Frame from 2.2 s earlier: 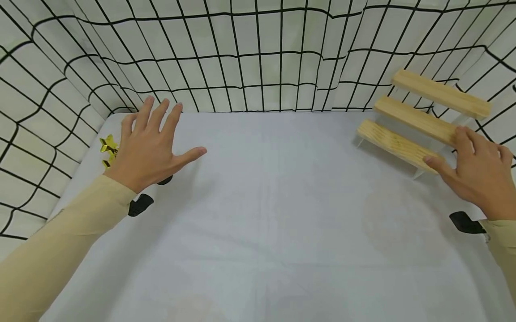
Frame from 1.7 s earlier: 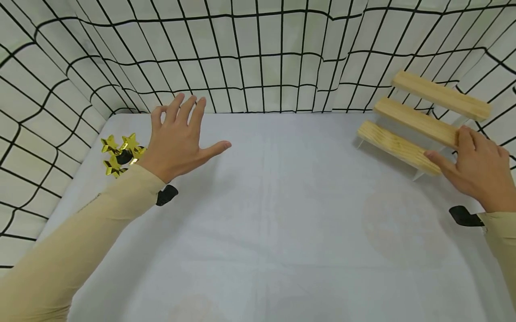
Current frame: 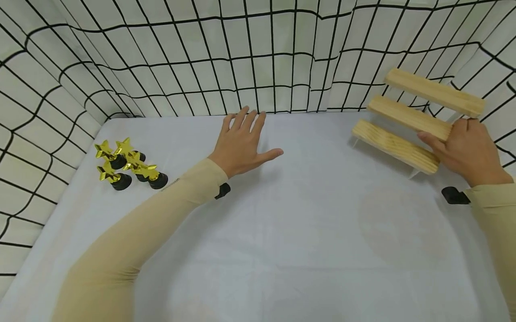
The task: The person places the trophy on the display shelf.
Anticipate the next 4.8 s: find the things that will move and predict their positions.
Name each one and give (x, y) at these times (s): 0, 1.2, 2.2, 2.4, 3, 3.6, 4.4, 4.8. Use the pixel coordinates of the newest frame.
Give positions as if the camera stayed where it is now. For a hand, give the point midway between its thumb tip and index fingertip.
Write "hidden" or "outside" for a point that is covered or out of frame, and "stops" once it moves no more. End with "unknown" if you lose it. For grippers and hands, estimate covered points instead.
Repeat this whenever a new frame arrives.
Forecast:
three-tier wooden display shelf: (411, 119) (393, 131) (375, 146) (372, 146) (358, 145) (340, 145) (316, 143) (302, 143)
left hand: (263, 133) (313, 119) (335, 136) (330, 144) (317, 147) (299, 147) (276, 149) (264, 151)
right hand: (430, 133) (413, 148) (391, 159) (391, 161) (376, 159) (358, 157) (334, 152) (322, 151)

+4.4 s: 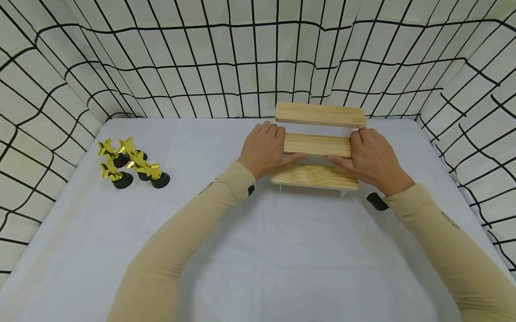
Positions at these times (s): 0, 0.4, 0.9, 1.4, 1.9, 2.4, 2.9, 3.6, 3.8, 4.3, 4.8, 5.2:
three-tier wooden display shelf: (317, 146) (304, 145) (290, 146) (273, 148) (265, 152) stops
left hand: (279, 151) (267, 152) (252, 154) (236, 156) (227, 160) (221, 160) (203, 155) (158, 139) (143, 134) (119, 127) (92, 124) (82, 130)
right hand: (334, 155) (323, 154) (308, 154) (291, 157) (282, 159) stops

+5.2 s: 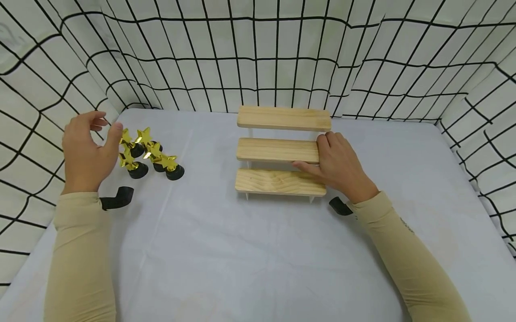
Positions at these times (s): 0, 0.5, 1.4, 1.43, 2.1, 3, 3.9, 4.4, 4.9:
left hand: (103, 120) (105, 129) (107, 142) (108, 143) (118, 146) (123, 143) (119, 145) stops

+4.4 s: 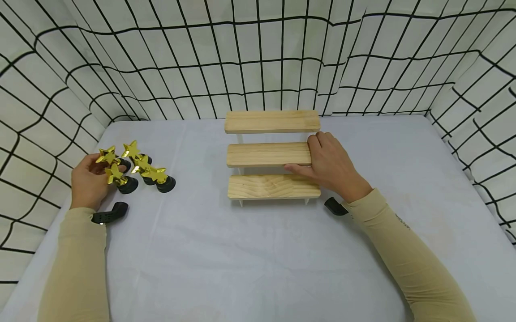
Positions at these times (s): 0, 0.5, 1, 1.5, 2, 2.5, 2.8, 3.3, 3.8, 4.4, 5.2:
gold star trophy with black base: (115, 161) (114, 162) (114, 161) (112, 161) (106, 159) (92, 157) (81, 155) (77, 148) (81, 142) (104, 136) (126, 137)
left hand: (107, 160) (108, 161) (107, 161) (106, 159) (101, 157) (88, 155) (77, 154) (72, 148) (77, 142) (99, 138) (121, 141)

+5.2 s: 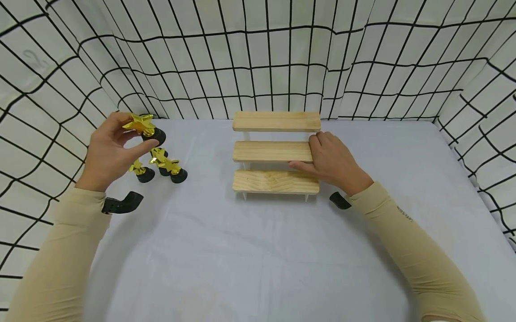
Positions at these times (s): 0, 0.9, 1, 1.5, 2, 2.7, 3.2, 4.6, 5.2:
gold star trophy with black base: (148, 131) (184, 142) (187, 142) (205, 148) (222, 152) (241, 161) (254, 167) (286, 179) (292, 178)
left hand: (143, 134) (177, 146) (180, 146) (197, 152) (215, 157) (234, 164) (247, 169) (279, 179) (285, 178)

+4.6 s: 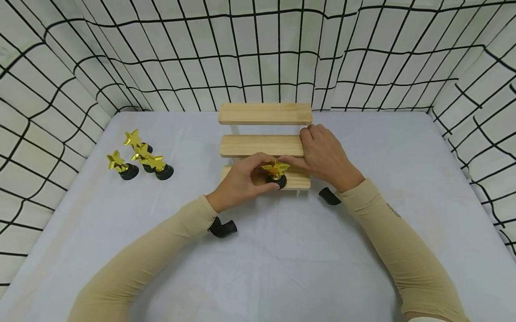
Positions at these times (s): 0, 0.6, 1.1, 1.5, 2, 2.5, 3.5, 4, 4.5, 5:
gold star trophy with black base: (276, 175) (283, 174) (285, 172) stops
left hand: (268, 176) (275, 175) (277, 173) (277, 173) (278, 172) (276, 172) (268, 169) (243, 163) (204, 146) (175, 136)

